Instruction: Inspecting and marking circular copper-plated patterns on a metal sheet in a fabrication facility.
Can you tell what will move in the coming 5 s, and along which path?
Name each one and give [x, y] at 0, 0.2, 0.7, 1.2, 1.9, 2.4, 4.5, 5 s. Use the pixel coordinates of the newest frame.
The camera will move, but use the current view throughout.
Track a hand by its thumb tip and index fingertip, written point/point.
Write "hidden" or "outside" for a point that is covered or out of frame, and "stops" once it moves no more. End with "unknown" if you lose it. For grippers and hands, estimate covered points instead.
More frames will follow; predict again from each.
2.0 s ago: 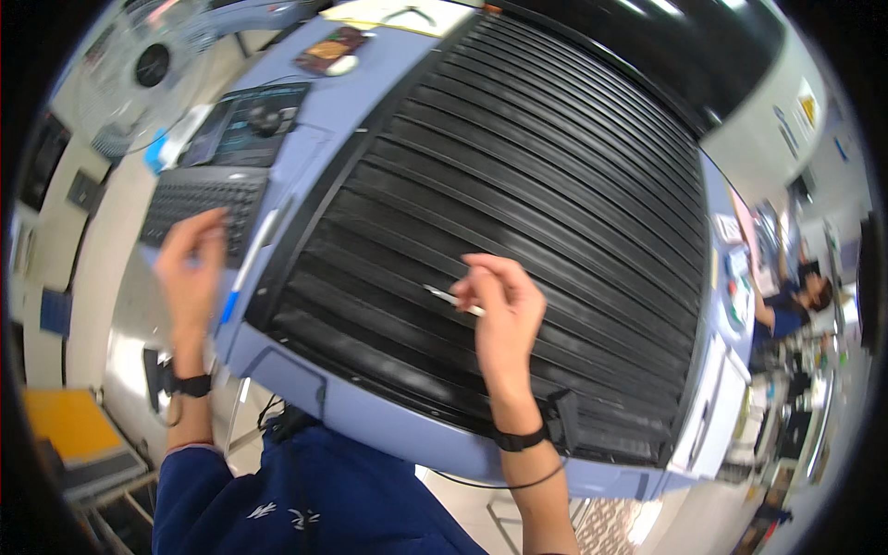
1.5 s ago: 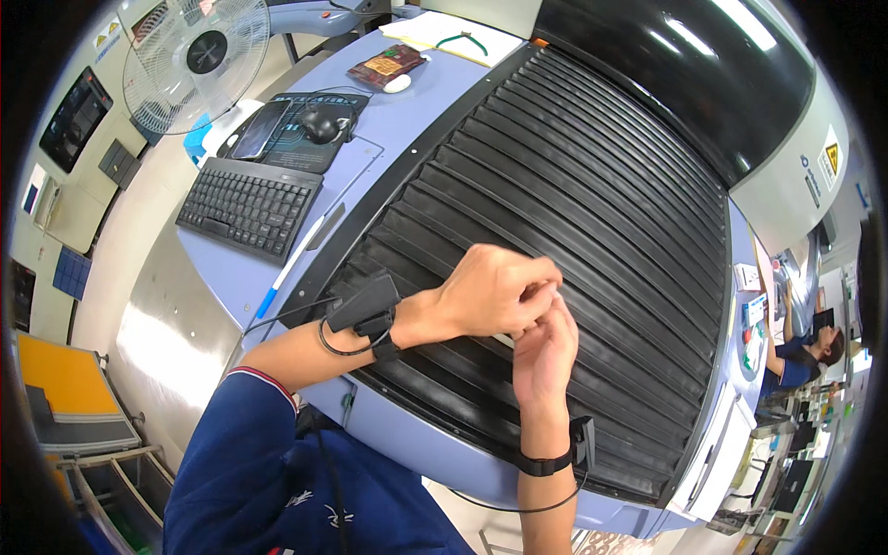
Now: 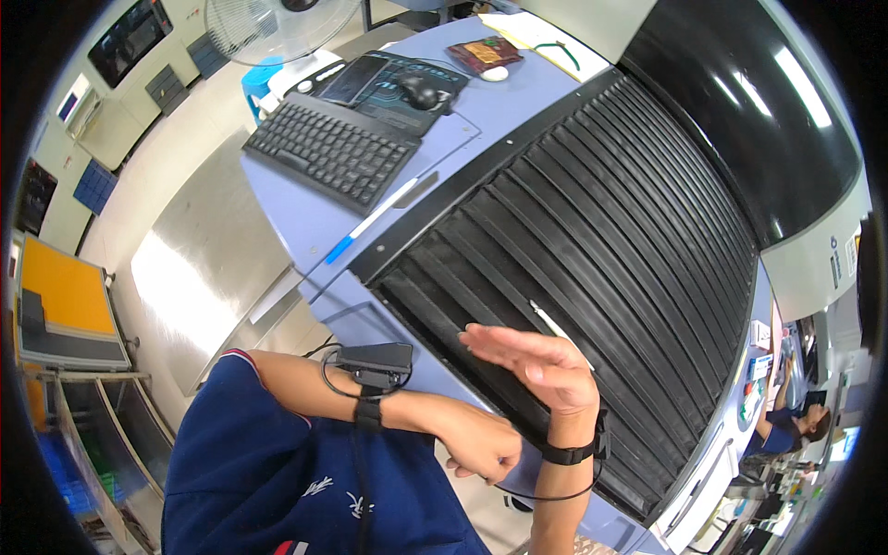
left hand: [499, 486]/[482, 488] outside outside outside [367, 20]/[330, 19] [155, 456]/[151, 448] [343, 298]/[334, 279] [514, 340]/[510, 319]
right hand: [530, 380]/[491, 326] [476, 362]/[459, 313] [317, 344]/[292, 321] [199, 431]/[169, 416] [141, 493]/[119, 481] unknown

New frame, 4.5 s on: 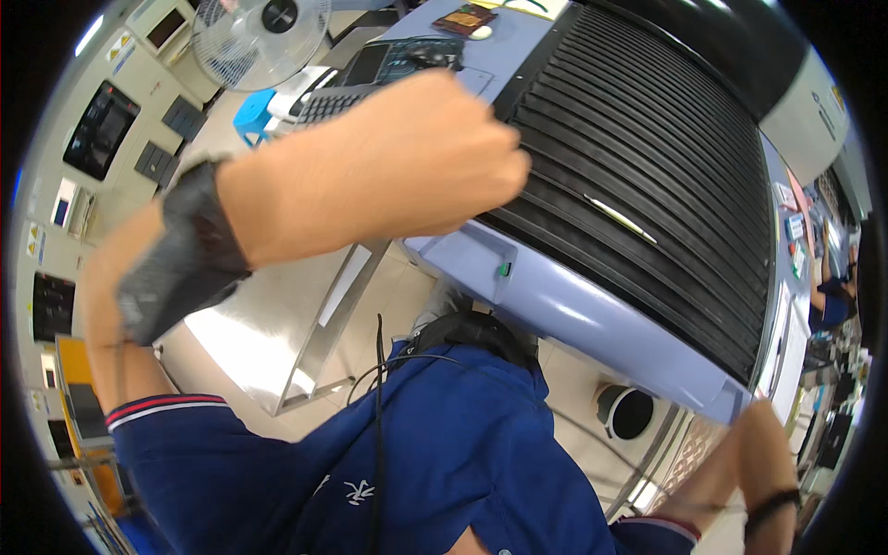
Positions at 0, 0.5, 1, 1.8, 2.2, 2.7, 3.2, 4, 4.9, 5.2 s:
sheet with copper circle patterns: hidden [690, 51] [690, 51] [647, 124] [699, 56] [653, 112] [647, 117] [661, 111] [634, 105] [634, 105]
left hand: [462, 182]/[453, 166] [589, 216]/[578, 204] [465, 324]/[465, 303] [534, 144]/[527, 128] [510, 131]/[516, 107] [351, 155]/[354, 144] [372, 156]/[376, 152] [410, 157]/[408, 138] [468, 175]/[469, 158] [601, 425]/[596, 414]

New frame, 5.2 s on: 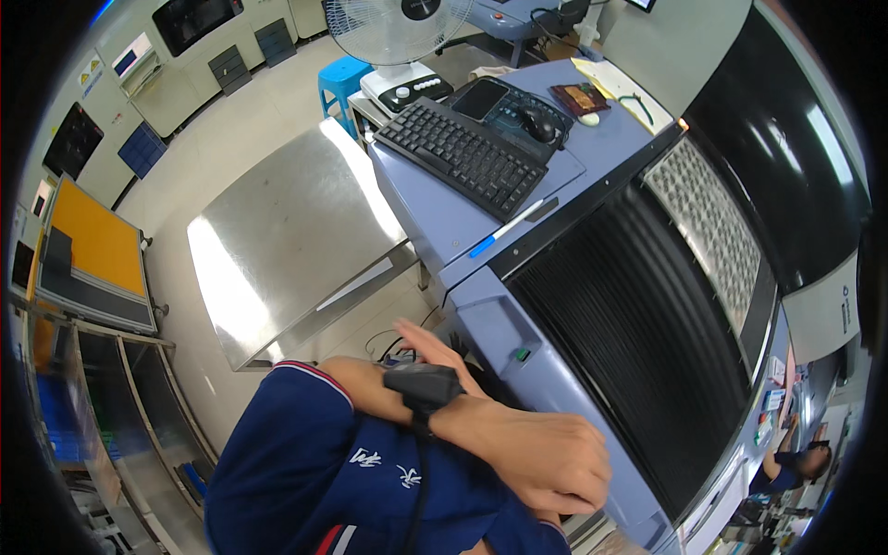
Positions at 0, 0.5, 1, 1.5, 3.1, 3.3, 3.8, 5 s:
left hand: [585, 505]/[583, 494] [546, 479]/[552, 478] [496, 484]/[497, 468] [358, 263]/[359, 264] [356, 394]/[370, 378] [355, 395]/[356, 374] [316, 337]/[323, 323] [447, 457]/[440, 444]
right hand: [406, 375]/[399, 325] [434, 311]/[428, 296] [400, 328]/[381, 287] [498, 445]/[498, 426] [501, 479]/[502, 476] [466, 490]/[475, 486] [480, 496]/[489, 484] [523, 461]/[512, 459]

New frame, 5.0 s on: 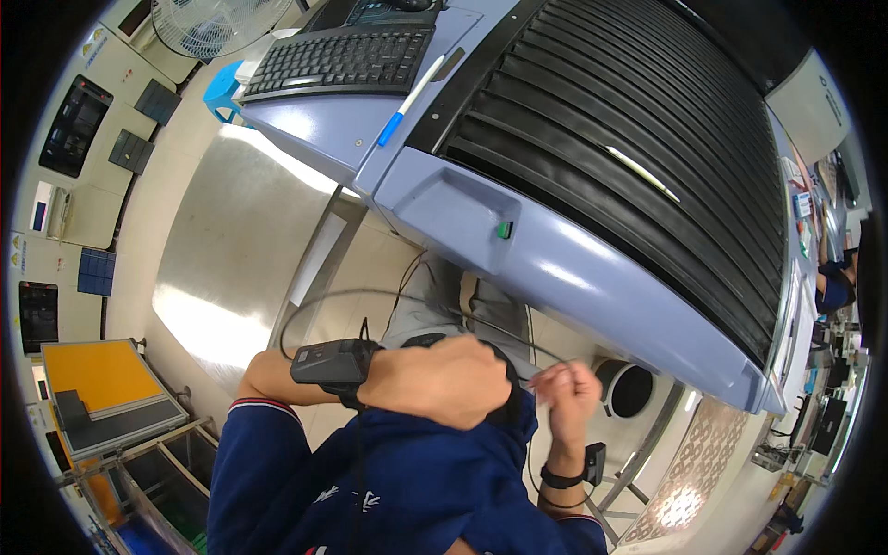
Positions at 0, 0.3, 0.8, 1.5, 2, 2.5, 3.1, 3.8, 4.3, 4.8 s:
white marker with blue cap: [411, 100] [411, 100] [535, 102] [695, 142] [741, 172] [713, 168] [635, 180] [388, 192] [344, 127] [410, 371]
left hand: [470, 407]/[456, 395] [570, 413]/[564, 394] [452, 52]/[431, 56] [639, 162]/[611, 151] [603, 95]/[595, 88] [562, 63]/[557, 60] [694, 398]/[699, 379] [519, 372]/[520, 362] [343, 344]/[340, 333] [124, 79]/[119, 93]
right hand: [559, 373]/[546, 374] [536, 388]/[551, 351] [749, 174]/[744, 164] [673, 142]/[683, 127] [721, 151]/[718, 141] [706, 129]/[704, 117] [578, 170]/[576, 139] [268, 243]/[277, 171] [178, 168]/[222, 121] [375, 357]/[381, 319]

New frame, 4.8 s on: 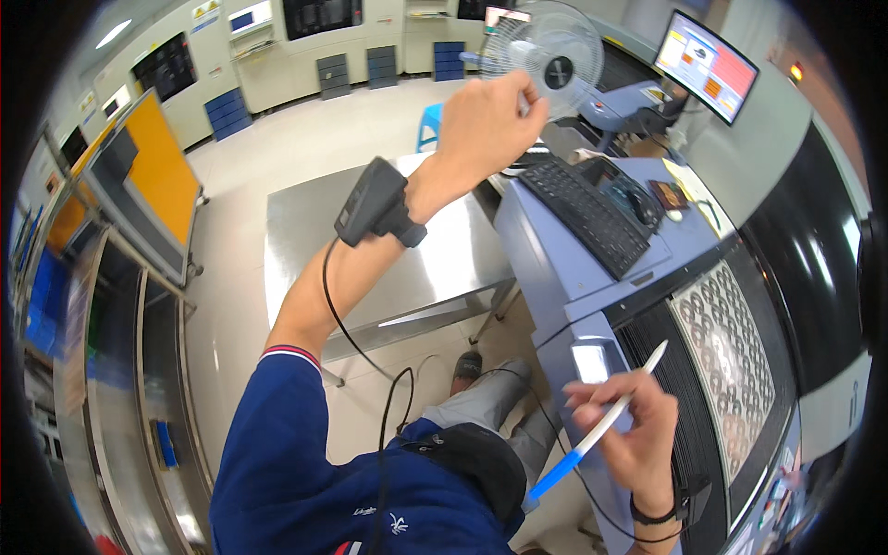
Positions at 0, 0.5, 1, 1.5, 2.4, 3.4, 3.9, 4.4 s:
white marker with blue cap: [599, 427] [729, 439] [706, 444] [728, 443] [668, 518] [673, 540] [677, 548] outside
sheet with copper circle patterns: [731, 355] [731, 355] [742, 349] [749, 341] [627, 325] [632, 289] [373, 244] [408, 269]
left hand: [543, 103]/[525, 99] [681, 341]/[681, 319] [677, 346]/[685, 325] [700, 302]/[694, 281] [516, 262]/[538, 262] [473, 242]/[505, 219] [323, 321]/[328, 316] [356, 323]/[364, 323]
right hand: [576, 412]/[594, 397] [738, 420]/[739, 424] [697, 434]/[716, 425] [733, 420]/[742, 427] [664, 484]/[667, 482] [676, 509]/[676, 507] [683, 517]/[682, 513] outside

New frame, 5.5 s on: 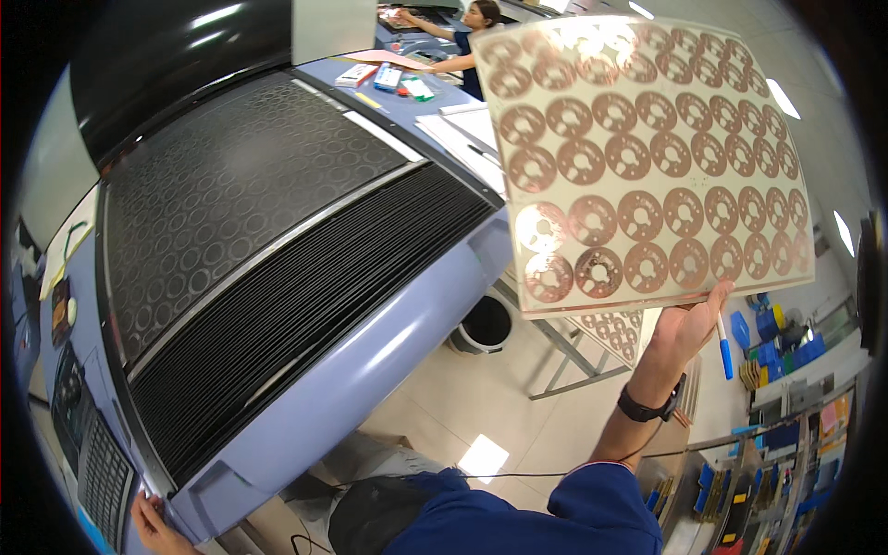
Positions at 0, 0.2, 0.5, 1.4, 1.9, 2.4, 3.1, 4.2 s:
white marker with blue cap: [721, 333] [694, 302] [546, 334] [300, 225] [235, 296] [232, 317] [230, 322] [164, 344]
sheet with copper circle patterns: [652, 164] [567, 118] [386, 113] [229, 206] [212, 210] [209, 217] [211, 220] hidden
left hand: [137, 499]/[137, 488] [142, 494]/[144, 486] [143, 488]/[145, 486] [153, 492]/[155, 487] [157, 498]/[158, 492] [132, 514]/[125, 507] [115, 437]/[113, 433] [164, 373]/[160, 364]
right hand: [728, 278]/[719, 258] [691, 235]/[675, 207] [535, 236]/[510, 198] [248, 238]/[245, 240] [216, 303]/[209, 267] [216, 336]/[213, 291] [217, 338]/[216, 296] [177, 379]/[174, 366]

